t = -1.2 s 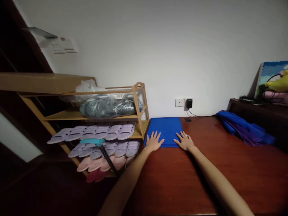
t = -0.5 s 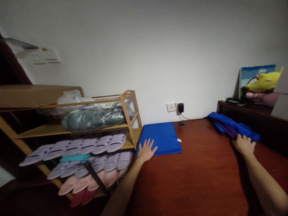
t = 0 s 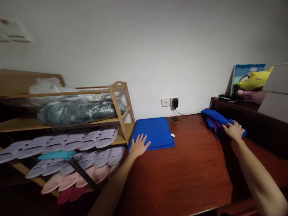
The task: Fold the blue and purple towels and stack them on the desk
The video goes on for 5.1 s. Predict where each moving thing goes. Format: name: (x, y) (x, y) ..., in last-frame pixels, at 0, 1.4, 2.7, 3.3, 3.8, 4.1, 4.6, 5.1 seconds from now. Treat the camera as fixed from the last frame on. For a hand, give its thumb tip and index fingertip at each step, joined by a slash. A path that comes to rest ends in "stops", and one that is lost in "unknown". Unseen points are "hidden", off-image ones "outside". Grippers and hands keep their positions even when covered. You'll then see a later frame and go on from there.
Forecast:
blue towel: (224, 121) (199, 172) (206, 196) (198, 197) (195, 203) (196, 205) (194, 191) (198, 176)
left hand: (150, 142)/(146, 135) outside/(211, 185) (203, 186)/(199, 167) (167, 195)/(170, 173) (164, 189)/(165, 169) (164, 168)/(162, 158) (158, 159)/(156, 156) (161, 141)/(161, 138)
right hand: (223, 125)/(225, 126) (199, 180)/(196, 163) (237, 205)/(234, 201) (241, 199)/(249, 208) (241, 192)/(248, 196) (242, 189)/(247, 191) (205, 153)/(208, 153) (203, 137)/(204, 137)

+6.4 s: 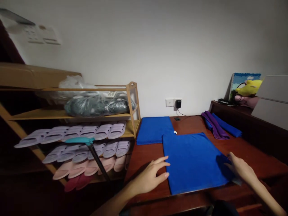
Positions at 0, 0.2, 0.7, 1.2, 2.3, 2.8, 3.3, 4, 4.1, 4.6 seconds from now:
blue towel: (194, 161) (194, 163) (195, 161) (200, 161) (191, 166) (185, 170) (181, 170) (180, 171) (180, 170) (182, 162)
left hand: (168, 177)/(172, 167) (173, 182)/(177, 167) (176, 170)/(179, 158) (179, 147)/(181, 144) (147, 158)/(152, 147) (146, 152)/(148, 148) (139, 145)/(141, 143) (134, 142)/(134, 139) (135, 141)/(136, 137) (138, 141)/(138, 135)
right hand: (225, 162)/(228, 162) (227, 164)/(229, 165) (197, 158)/(196, 156) (176, 169)/(175, 168) (216, 164)/(215, 153) (212, 145)/(209, 139) (208, 141)/(207, 137) (219, 135)/(219, 134) stops

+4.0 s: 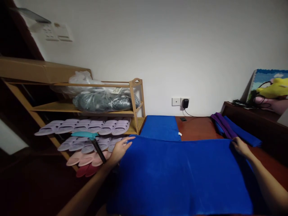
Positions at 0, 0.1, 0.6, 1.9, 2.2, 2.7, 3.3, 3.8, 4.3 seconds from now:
blue towel: (182, 177) (183, 176) (185, 168) (190, 167) (192, 169) (187, 168) (188, 170) (189, 169) (193, 168)
left hand: (135, 141)/(135, 137) (136, 140)/(137, 136) (139, 139)/(140, 133) unknown
right hand: (232, 141)/(231, 140) (233, 139)/(233, 139) (230, 139)/(233, 139) (260, 183)/(250, 170) (250, 165)/(246, 156) (225, 143)/(227, 141) (224, 144)/(226, 139) outside/(197, 194) unknown

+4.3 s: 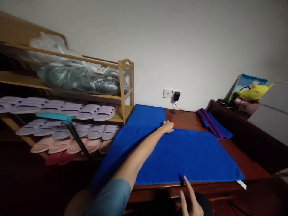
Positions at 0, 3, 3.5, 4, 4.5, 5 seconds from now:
blue towel: (176, 156) (185, 147) (172, 165) (159, 183) (158, 169) (159, 165)
left hand: (175, 130)/(174, 127) (125, 83)/(125, 91) unknown

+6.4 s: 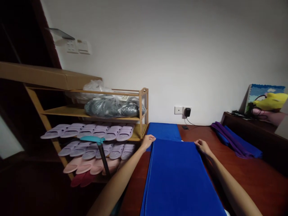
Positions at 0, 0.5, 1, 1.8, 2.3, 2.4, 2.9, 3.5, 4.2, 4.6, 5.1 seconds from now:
left hand: (157, 139)/(155, 139) (157, 137)/(156, 138) (169, 149)/(167, 141) (160, 189)/(165, 169) (145, 212)/(153, 210) (147, 211)/(153, 210) outside/(154, 215) (145, 215)/(152, 213) (145, 202)/(146, 207) (141, 213)/(141, 215) (159, 213)/(165, 182)
right hand: (194, 142)/(196, 144) (192, 141)/(195, 143) (181, 148)/(183, 141) (194, 193)/(189, 171) unknown

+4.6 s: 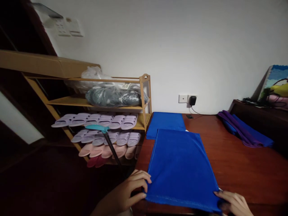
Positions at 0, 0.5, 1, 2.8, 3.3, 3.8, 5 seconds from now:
blue towel: (181, 166) (182, 166) (182, 167) (175, 155) (173, 160) (176, 169) (172, 142)
left hand: (146, 195)/(145, 197) (163, 195)/(169, 168) (165, 160)/(170, 150) (148, 116)/(148, 116) (153, 126)/(151, 124) (151, 132)/(149, 134) (141, 102)/(139, 102)

